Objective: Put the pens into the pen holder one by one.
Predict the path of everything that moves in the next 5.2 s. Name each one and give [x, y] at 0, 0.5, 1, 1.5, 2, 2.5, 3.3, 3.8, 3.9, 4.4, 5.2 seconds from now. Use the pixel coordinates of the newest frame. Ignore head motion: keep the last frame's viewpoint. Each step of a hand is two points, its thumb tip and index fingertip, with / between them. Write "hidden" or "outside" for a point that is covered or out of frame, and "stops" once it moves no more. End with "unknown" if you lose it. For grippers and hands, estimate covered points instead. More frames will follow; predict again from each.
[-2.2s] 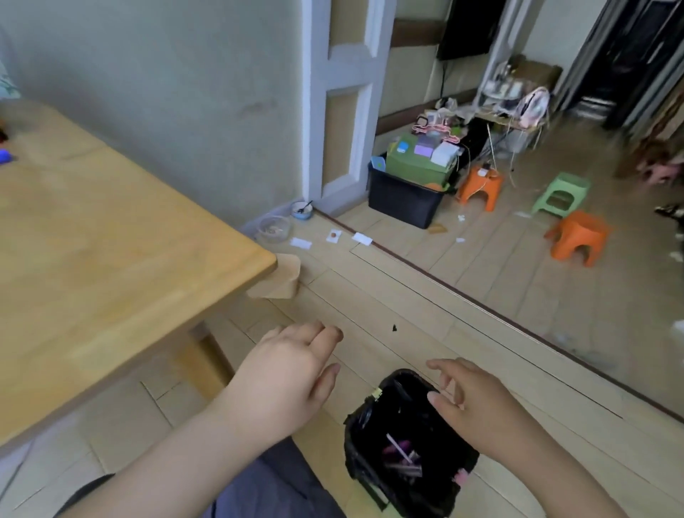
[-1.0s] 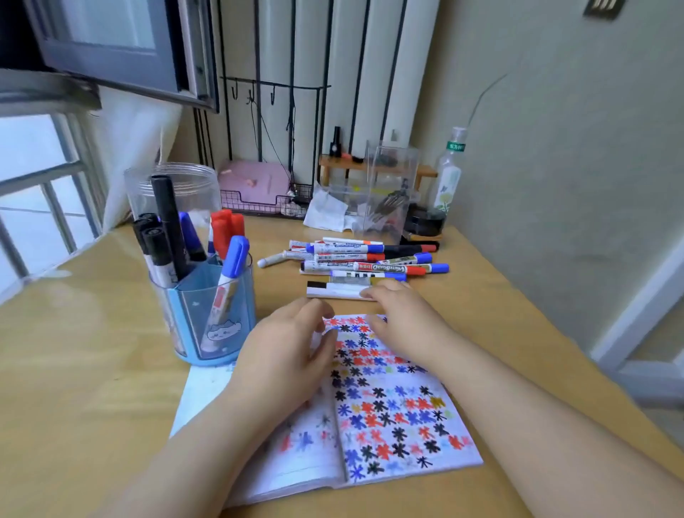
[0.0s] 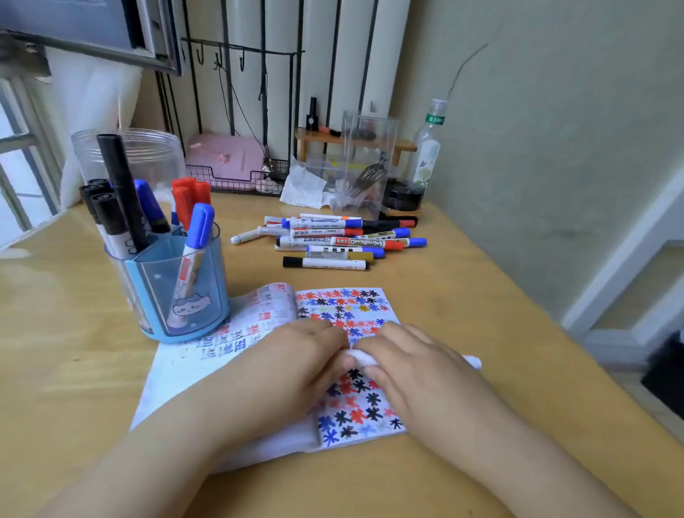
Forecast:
all-white marker: [395, 360] [389, 384] [437, 377] [528, 405] [497, 397] [502, 398] [512, 388] [488, 390] [490, 390] [474, 380] outside
white marker cap: [346, 356] [357, 367] [348, 347] [368, 389] [374, 396] [374, 396] [383, 385] [399, 396] [403, 396] [410, 385] outside
left hand: [356, 358]/[340, 363] [363, 366]/[349, 371] [357, 353]/[339, 346] [376, 398]/[372, 386] [392, 398]/[389, 384] [386, 406]/[385, 389] [394, 389]/[392, 392] [416, 404]/[407, 404] [415, 400]/[403, 404] [408, 393]/[397, 392] outside
right hand: [366, 366]/[359, 371] [367, 378]/[355, 375] [417, 365]/[401, 337] [435, 391]/[436, 393] [408, 397]/[429, 406] [408, 398]/[444, 419] [454, 376]/[448, 394] [442, 383]/[464, 404] [443, 380]/[467, 402] [452, 391]/[446, 385] outside

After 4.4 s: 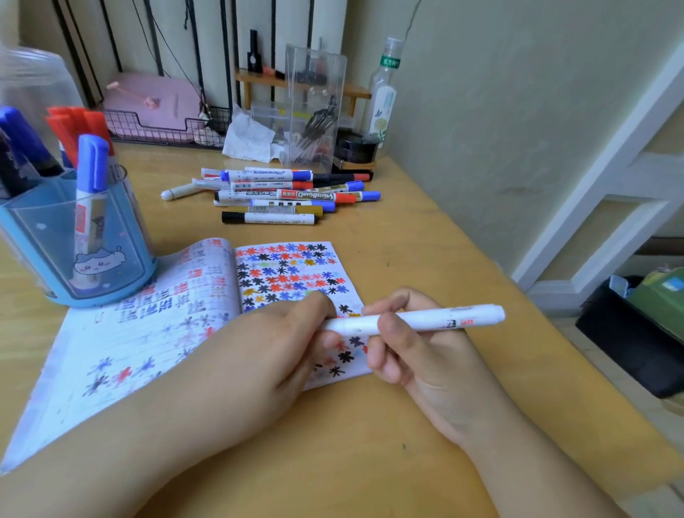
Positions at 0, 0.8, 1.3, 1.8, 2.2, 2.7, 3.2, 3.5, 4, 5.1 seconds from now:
all-white marker: [411, 320] outside outside hidden hidden hidden hidden hidden hidden hidden
white marker with black ends: [269, 218] [269, 218] [269, 218] [269, 218] [269, 218] [269, 218] [259, 223] [273, 228] [332, 318] [392, 314]
white marker cap: [340, 327] [662, 482] outside hidden hidden hidden hidden hidden hidden hidden
black marker cap: [233, 218] [233, 218] [233, 218] [233, 218] [233, 218] [233, 218] [230, 217] [235, 218] [301, 314] [279, 303]
left hand: [337, 335]/[330, 336] outside outside outside [389, 358]/[382, 337] [248, 258]/[249, 251] [231, 252]/[231, 258] [236, 253]/[236, 248] [302, 319]/[292, 330] [297, 307]/[291, 304]
right hand: [377, 327]/[377, 324] outside outside outside [425, 353]/[417, 320] [288, 229]/[279, 204] [245, 214]/[250, 203] [249, 218]/[254, 210] [318, 325]/[311, 312] [373, 306]/[342, 265]

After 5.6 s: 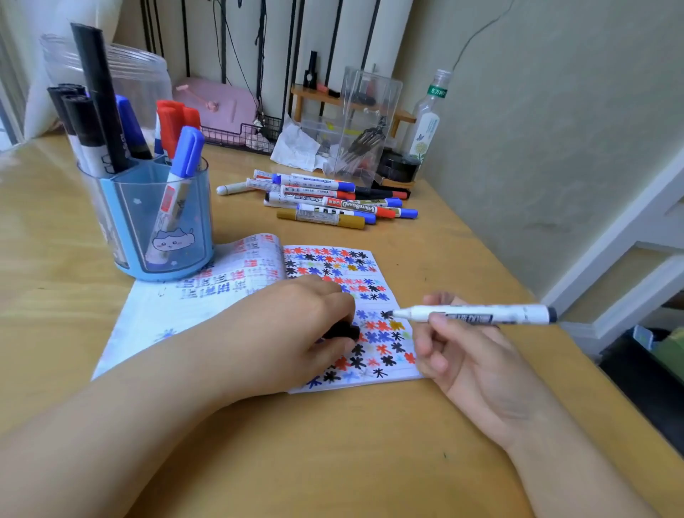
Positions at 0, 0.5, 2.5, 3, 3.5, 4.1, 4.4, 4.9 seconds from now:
white marker with black ends: [472, 314] [476, 335] [480, 340] [496, 341] [481, 333] outside outside outside
black marker cap: [343, 331] [359, 359] [393, 345] [413, 347] [403, 337] [571, 446] outside outside
left hand: [363, 338]/[353, 325] [380, 363]/[378, 349] [403, 364]/[400, 354] [433, 370]/[421, 357] [416, 353]/[405, 354] [614, 461]/[591, 418] outside outside
right hand: [414, 322]/[420, 308] [402, 334]/[431, 356] [444, 333]/[457, 352] [452, 328]/[466, 352] [440, 320]/[448, 345] outside outside outside

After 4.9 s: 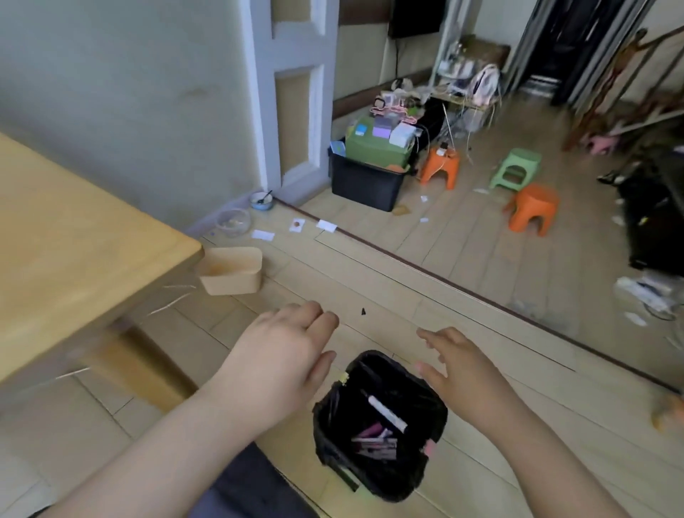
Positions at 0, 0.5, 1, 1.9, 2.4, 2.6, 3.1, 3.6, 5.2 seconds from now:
left hand: [330, 356]/[325, 335] outside outside outside outside outside outside unknown
right hand: [412, 357]/[413, 322] outside outside outside outside outside outside outside outside

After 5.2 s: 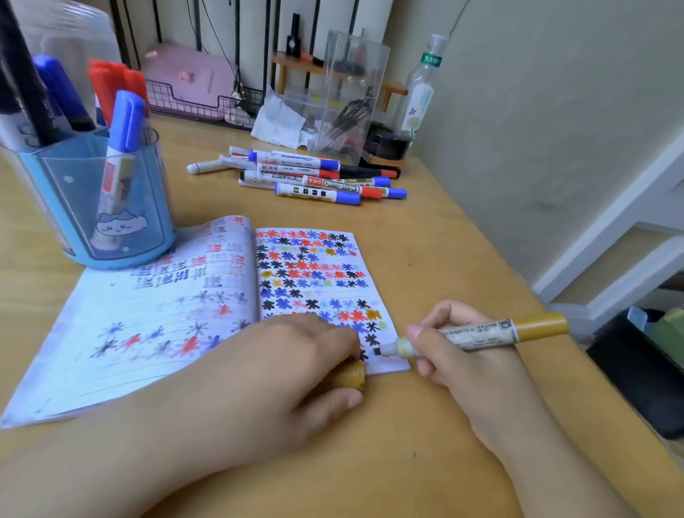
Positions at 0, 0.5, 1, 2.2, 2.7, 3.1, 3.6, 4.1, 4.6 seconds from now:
gold marker: [473, 336] [468, 343] [470, 341] [481, 332] [460, 346] [468, 355] [362, 284] [149, 44] [62, 128]
gold marker cap: [344, 375] [342, 375] [340, 374] [355, 345] [368, 356] [384, 369] [312, 286] [70, 124] hidden
right hand: [408, 331]/[421, 346] [400, 345]/[428, 356] [403, 341]/[429, 355] [449, 328]/[436, 334] [425, 342]/[433, 353] [411, 352]/[435, 366] [367, 328]/[359, 278] [119, 43]/[136, 63] [33, 119]/[99, 138]

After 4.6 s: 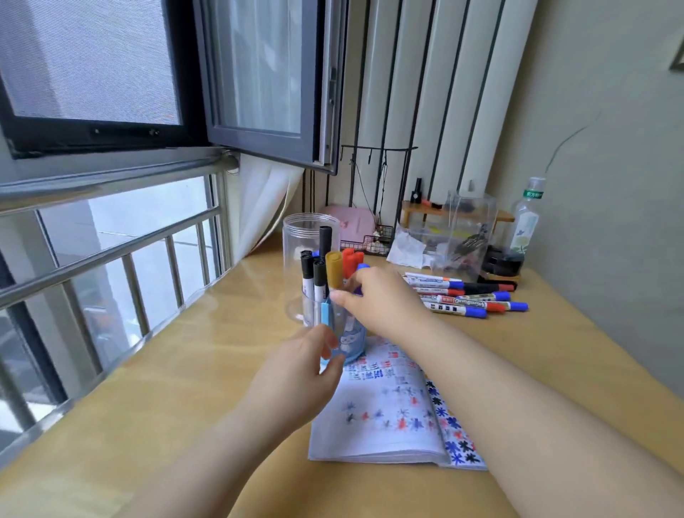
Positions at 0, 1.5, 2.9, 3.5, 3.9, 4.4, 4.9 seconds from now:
gold marker: [336, 290] [341, 305] stops
red whiteboard marker: [470, 303] [471, 300] [548, 435] [629, 470] [618, 404] [639, 435] [631, 441]
red marker cap: [496, 307] hidden [510, 425] [496, 413] [493, 422] [493, 424] [496, 448]
left hand: [342, 348]/[339, 342] [457, 355]/[451, 349] [526, 424]/[512, 431] [518, 412]/[510, 407] [517, 423]/[520, 401] [524, 433]/[508, 419] [537, 458]/[521, 443]
right hand: [330, 289]/[346, 292] [471, 303]/[466, 294] [516, 426]/[521, 434] [595, 438]/[578, 401] [566, 406]/[566, 393] [568, 431]/[589, 438] [560, 433]/[594, 450]

